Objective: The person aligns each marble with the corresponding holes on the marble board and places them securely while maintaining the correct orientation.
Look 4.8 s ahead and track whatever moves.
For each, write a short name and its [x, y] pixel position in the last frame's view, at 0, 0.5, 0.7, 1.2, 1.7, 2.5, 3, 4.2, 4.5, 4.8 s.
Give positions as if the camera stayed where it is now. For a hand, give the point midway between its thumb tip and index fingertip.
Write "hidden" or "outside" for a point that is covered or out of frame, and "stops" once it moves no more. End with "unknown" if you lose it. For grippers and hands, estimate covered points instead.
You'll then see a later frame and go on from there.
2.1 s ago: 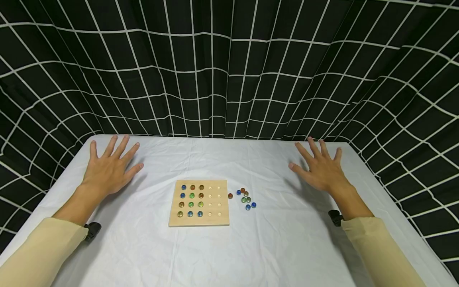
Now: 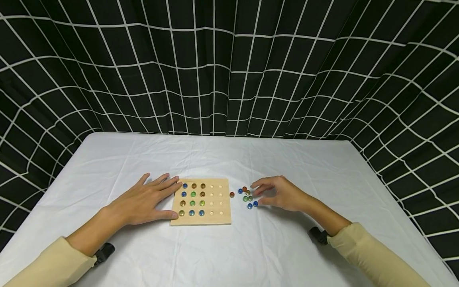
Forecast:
blue glass marble: [255, 204] [255, 204] [255, 203] [253, 201] [237, 199] [222, 211] stops
right hand: [259, 197] [258, 200] [258, 200] [255, 199] [240, 197] [224, 211] [228, 206] [251, 197] stops

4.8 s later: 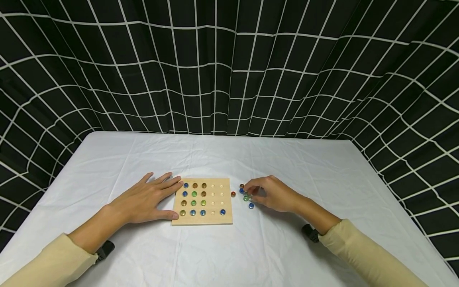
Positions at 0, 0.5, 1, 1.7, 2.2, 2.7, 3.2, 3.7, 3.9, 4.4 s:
pale yellow glass marble: [250, 197] [238, 196] [224, 201] stops
green glass marble: [246, 199] [246, 199] [246, 199] [246, 199] [246, 199] [246, 199] [246, 198] [233, 199] [227, 201] [213, 211]
right hand: [252, 196] [241, 195] [228, 200] [228, 197] [246, 191] [248, 197] [247, 197] [236, 199] [229, 201] [215, 211]

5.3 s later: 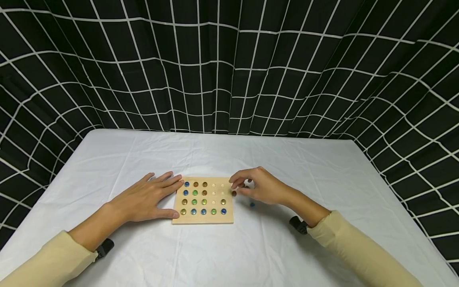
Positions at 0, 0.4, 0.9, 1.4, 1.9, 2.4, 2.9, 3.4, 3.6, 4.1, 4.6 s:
light blue glass marble: [252, 205] [252, 205] [252, 205] [251, 203] [240, 200] [229, 198] [219, 198] [213, 200] stops
right hand: [237, 189] [248, 193] [253, 200] [253, 202] [243, 198] [231, 197] [221, 197] [214, 200] [214, 201] [224, 191] [236, 187]

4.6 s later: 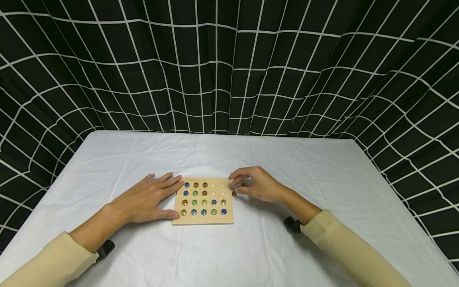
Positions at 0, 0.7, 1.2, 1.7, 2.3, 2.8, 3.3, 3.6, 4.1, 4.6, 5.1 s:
amber brown glass marble: [234, 194] [234, 193] [234, 191] [229, 190] [223, 192] stops
golden yellow glass marble: hidden hidden hidden hidden hidden hidden [247, 188] [247, 188] [247, 188] [246, 185] [238, 182]
right hand: [236, 187] [237, 191] [236, 192] [232, 190] [225, 193] [235, 179] [245, 179] [250, 182] [250, 186] [250, 183] [240, 179]

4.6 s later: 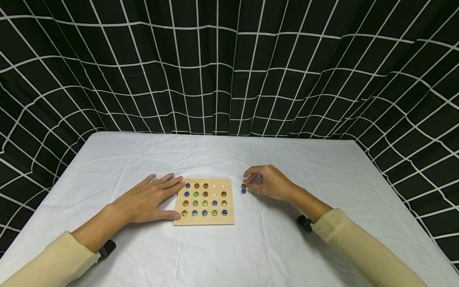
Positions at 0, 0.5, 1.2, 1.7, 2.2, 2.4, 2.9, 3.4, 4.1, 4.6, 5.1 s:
golden yellow glass marble: [247, 186] [238, 183] [223, 185] stops
reddish brown glass marble: [243, 186] [243, 186] [243, 186] [243, 186] [243, 186] [243, 186] [243, 186] [243, 185] [235, 181] [224, 185] [217, 190]
right hand: [250, 183] [240, 180] [226, 183] [228, 182] [242, 180] [244, 182] [245, 184] [245, 184] [238, 180] [227, 184] [219, 190]

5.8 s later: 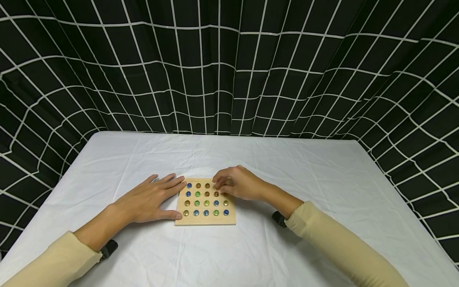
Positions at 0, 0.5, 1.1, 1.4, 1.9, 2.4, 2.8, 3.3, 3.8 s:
blue glass marble: [245, 191] [245, 191] [245, 191] [245, 191] [245, 191] [241, 187] [234, 181] [223, 181] hidden
right hand: [220, 189] [237, 180] [248, 188] [248, 189] [247, 189] [244, 186] [238, 180] [226, 179] unknown

